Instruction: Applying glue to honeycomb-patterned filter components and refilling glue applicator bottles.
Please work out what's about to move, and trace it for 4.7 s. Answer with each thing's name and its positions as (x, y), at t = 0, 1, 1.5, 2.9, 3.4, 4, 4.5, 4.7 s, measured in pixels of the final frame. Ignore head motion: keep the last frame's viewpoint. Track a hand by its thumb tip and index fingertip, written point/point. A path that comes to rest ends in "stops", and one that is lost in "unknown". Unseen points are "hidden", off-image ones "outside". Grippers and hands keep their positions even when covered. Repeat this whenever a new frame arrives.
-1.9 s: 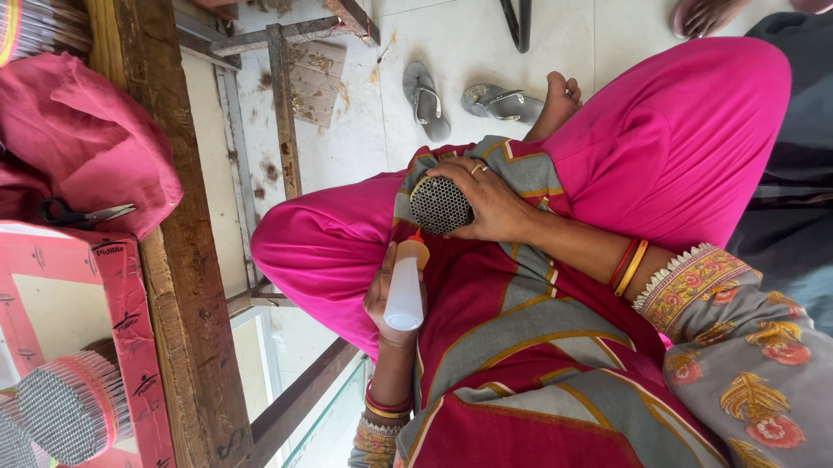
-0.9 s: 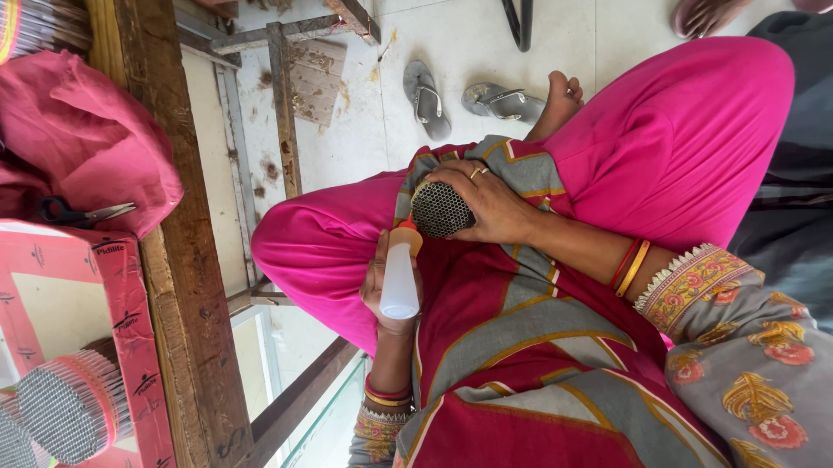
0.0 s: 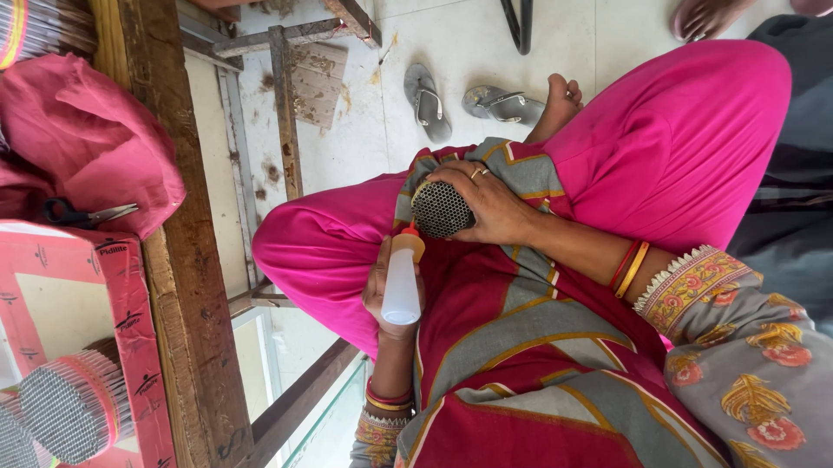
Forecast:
translucent glue squeeze bottle: (402, 281) (405, 282) (393, 275) (398, 280) (415, 279) (422, 275) (421, 266) (419, 267)
red nozzle cap: (410, 231) (413, 232) (413, 225) (421, 228) (426, 224) (431, 220) (426, 210) (425, 212)
left hand: (412, 257)/(397, 251) (418, 260)/(398, 250) (411, 258)/(403, 248) (416, 261)/(403, 241) (430, 255)/(401, 235) (436, 250)/(405, 232) (433, 240)/(406, 224) (433, 243)/(411, 230)
right hand: (450, 239)/(431, 176) (452, 239)/(432, 176) (448, 240)/(436, 177) (441, 230)/(439, 161) (443, 227)/(437, 162) stops

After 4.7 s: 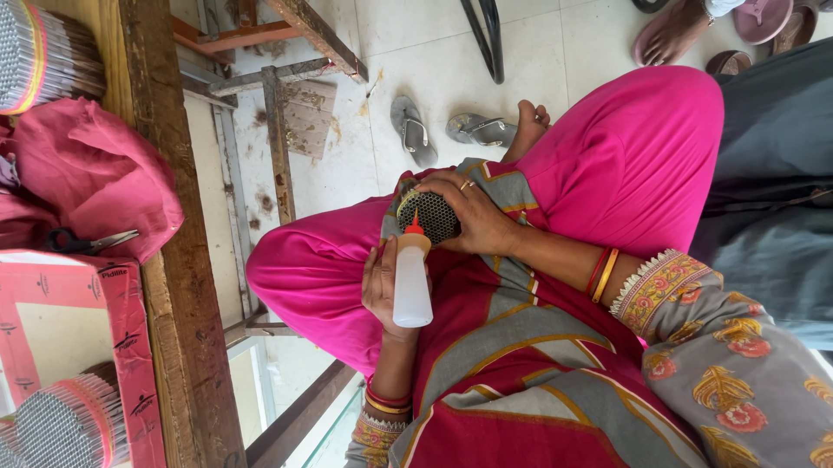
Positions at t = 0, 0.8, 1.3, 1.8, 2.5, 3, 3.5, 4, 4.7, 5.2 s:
small honeycomb bundle with yellow band: (427, 216) (431, 220) (458, 176) (574, 139) (578, 167) (576, 159) (569, 164) (566, 168) (570, 168) (555, 171)
translucent glue squeeze bottle: (411, 282) (408, 278) (411, 308) (433, 325) (516, 322) (527, 316) (509, 325) (493, 302) (454, 318) (495, 309)
red nozzle cap: (414, 229) (408, 227) (427, 248) (472, 252) (550, 242) (552, 236) (546, 243) (518, 219) (500, 235) (530, 222)
left hand: (423, 258)/(402, 247) (416, 254)/(396, 246) (429, 288)/(416, 266) (464, 309)/(441, 261) (525, 282)/(509, 248) (525, 276)/(516, 242) (522, 285)/(502, 247) (497, 263)/(472, 227) (486, 287)/(464, 252) (514, 268)/(483, 232)
right hand: (433, 248)/(419, 187) (439, 248)/(421, 188) (442, 216)/(470, 140) (519, 185)/(639, 92) (521, 209)/(646, 128) (515, 202)/(642, 122) (516, 204)/(636, 123) (513, 208)/(620, 134) (514, 208)/(636, 128) (516, 212)/(606, 140)

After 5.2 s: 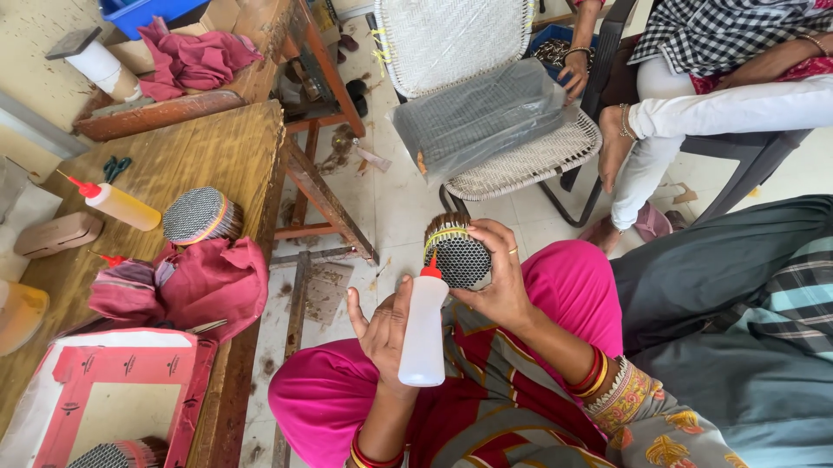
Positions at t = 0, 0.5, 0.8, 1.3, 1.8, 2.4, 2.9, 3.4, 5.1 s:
small honeycomb bundle with yellow band: (457, 254) (458, 252) (457, 253) (457, 256) (460, 252) (458, 251) (459, 250) (457, 251) (249, 177)
large honeycomb bundle with orange band: (202, 218) (202, 218) (202, 218) (202, 218) (202, 218) (202, 218) (202, 218) (202, 218) (207, 234)
translucent glue squeeze bottle: (423, 331) (404, 338) (411, 333) (417, 328) (369, 337) (417, 355) (430, 354) (386, 365) hidden
red nozzle cap: (431, 270) (424, 278) (428, 271) (430, 267) (406, 287) (430, 297) (438, 296) (410, 305) hidden
left hand: (433, 304)/(403, 277) (423, 314)/(406, 293) (428, 307)/(398, 277) (430, 301)/(411, 282) (386, 325)/(361, 299) (434, 332)/(407, 305) (442, 328)/(410, 300) (405, 346)/(394, 323) unknown
right hand: (448, 289)/(470, 228) (443, 288)/(474, 223) (444, 291)/(471, 225) (445, 288)/(466, 231) (442, 289)/(476, 221) (442, 283)/(475, 221) (444, 283)/(475, 223) (442, 287)/(474, 220) (248, 268)/(211, 205)

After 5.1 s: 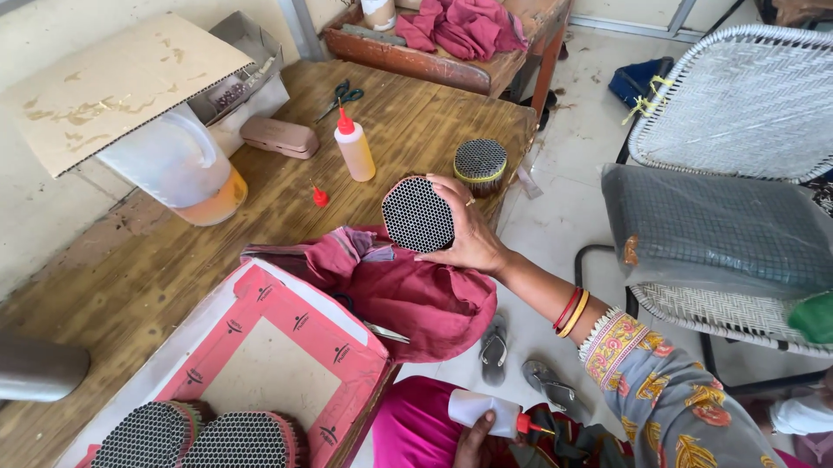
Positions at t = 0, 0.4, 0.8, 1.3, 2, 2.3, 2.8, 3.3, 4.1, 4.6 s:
large honeycomb bundle with orange band: (419, 213) (417, 209) (419, 204) (417, 212) (430, 221) (438, 223) (441, 233) (437, 237) stops
translucent glue squeeze bottle: hidden hidden (442, 414) (416, 445) (409, 434) (384, 371) (398, 335) (410, 355) (421, 333) (421, 328)
red nozzle cap: hidden hidden (509, 414) (483, 438) (468, 390) (407, 295) (409, 268) (415, 279) (428, 261) (426, 259)
right hand: (418, 259)/(436, 182) (414, 252)/(423, 172) (445, 251)/(463, 202) (406, 253)/(446, 169) (424, 264)/(465, 200) (430, 268)/(475, 205) (438, 279)/(480, 219) (438, 281)/(469, 234) (440, 288)/(465, 244) (441, 290)/(460, 254)

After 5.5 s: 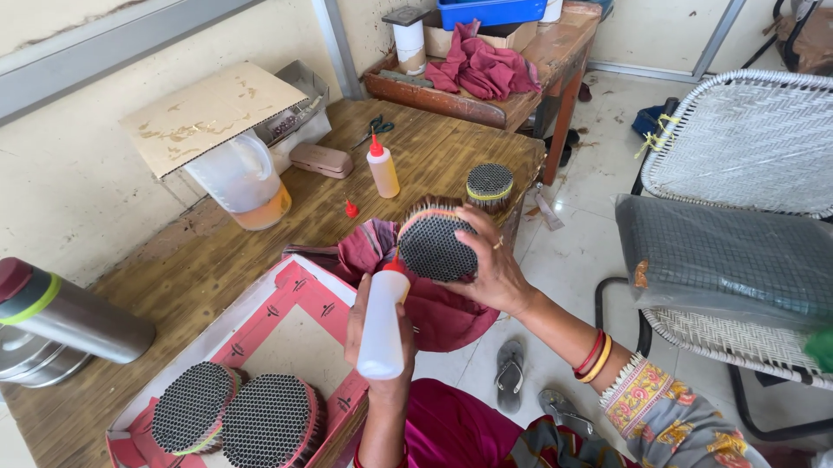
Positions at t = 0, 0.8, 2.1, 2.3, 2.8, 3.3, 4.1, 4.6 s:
large honeycomb bundle with orange band: (437, 243) (421, 205) stops
translucent glue squeeze bottle: (383, 325) (373, 334) (388, 303) (389, 300) (387, 297) (374, 321) outside (276, 402)
red nozzle cap: (394, 266) (415, 294) (393, 267) (391, 267) (386, 261) (368, 275) (293, 401) (316, 336)
dark pink cloth rag: (416, 292) (416, 292) (385, 286) (380, 281) (374, 263) (400, 251) stops
left hand: (395, 299)/(376, 283) (385, 324)/(409, 316) (398, 303)/(374, 286) (396, 301)/(372, 285) (392, 298)/(368, 287) (374, 319)/(370, 300) (273, 463)/(275, 398) (301, 447)/(325, 417)
right hand: (436, 281)/(457, 229) (455, 289)/(461, 272) (411, 247)/(402, 235) (396, 246)/(392, 249) (393, 229)/(392, 238) (401, 243)/(394, 225) outside/(256, 410) (298, 369)/(294, 343)

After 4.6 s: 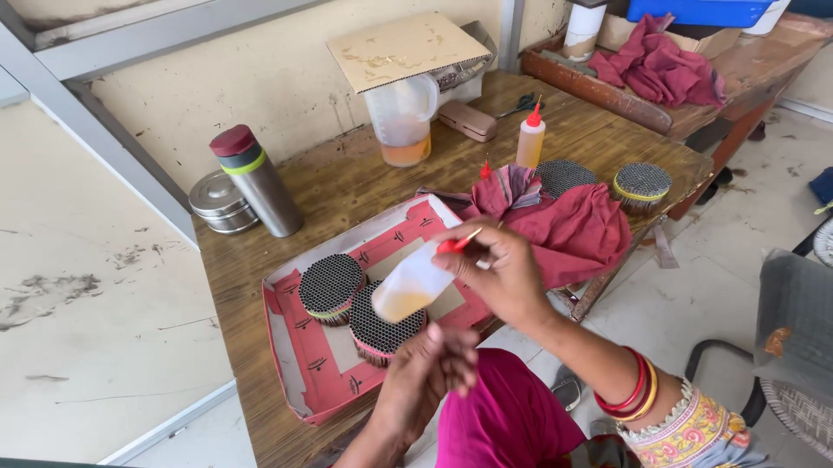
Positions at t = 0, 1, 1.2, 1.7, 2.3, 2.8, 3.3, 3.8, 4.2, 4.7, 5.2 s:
translucent glue squeeze bottle: (414, 282) (368, 182) (371, 172) (364, 173) (364, 183) (354, 177) (360, 197) (354, 199) (353, 203) (349, 200) (350, 195)
red nozzle cap: (450, 247) (366, 132) (374, 125) (361, 129) (363, 139) (378, 142) (395, 245) stops
stained cardboard sheet: (406, 49) (406, 49) (406, 49) (406, 49) (406, 49) (406, 49) (406, 49) outside outside (576, 109) (543, 118)
left hand: (414, 329)/(432, 319) (385, 185)/(391, 178) (389, 175)/(388, 153) (380, 180)/(383, 154) (376, 193)/(381, 173) (368, 177)/(366, 167) (372, 203)/(365, 180) (373, 202)/(360, 186) (368, 208)/(360, 192) (364, 204)/(352, 192) (365, 195)/(352, 181)
right hand: (438, 263)/(440, 241) (368, 147)/(383, 148) (369, 141)/(378, 138) (369, 145)/(362, 99) (363, 156)/(359, 109) (382, 157)/(381, 117) (389, 143)/(392, 103) outside/(428, 9) outside (629, 107)/(654, 116) (418, 76)/(423, 93)

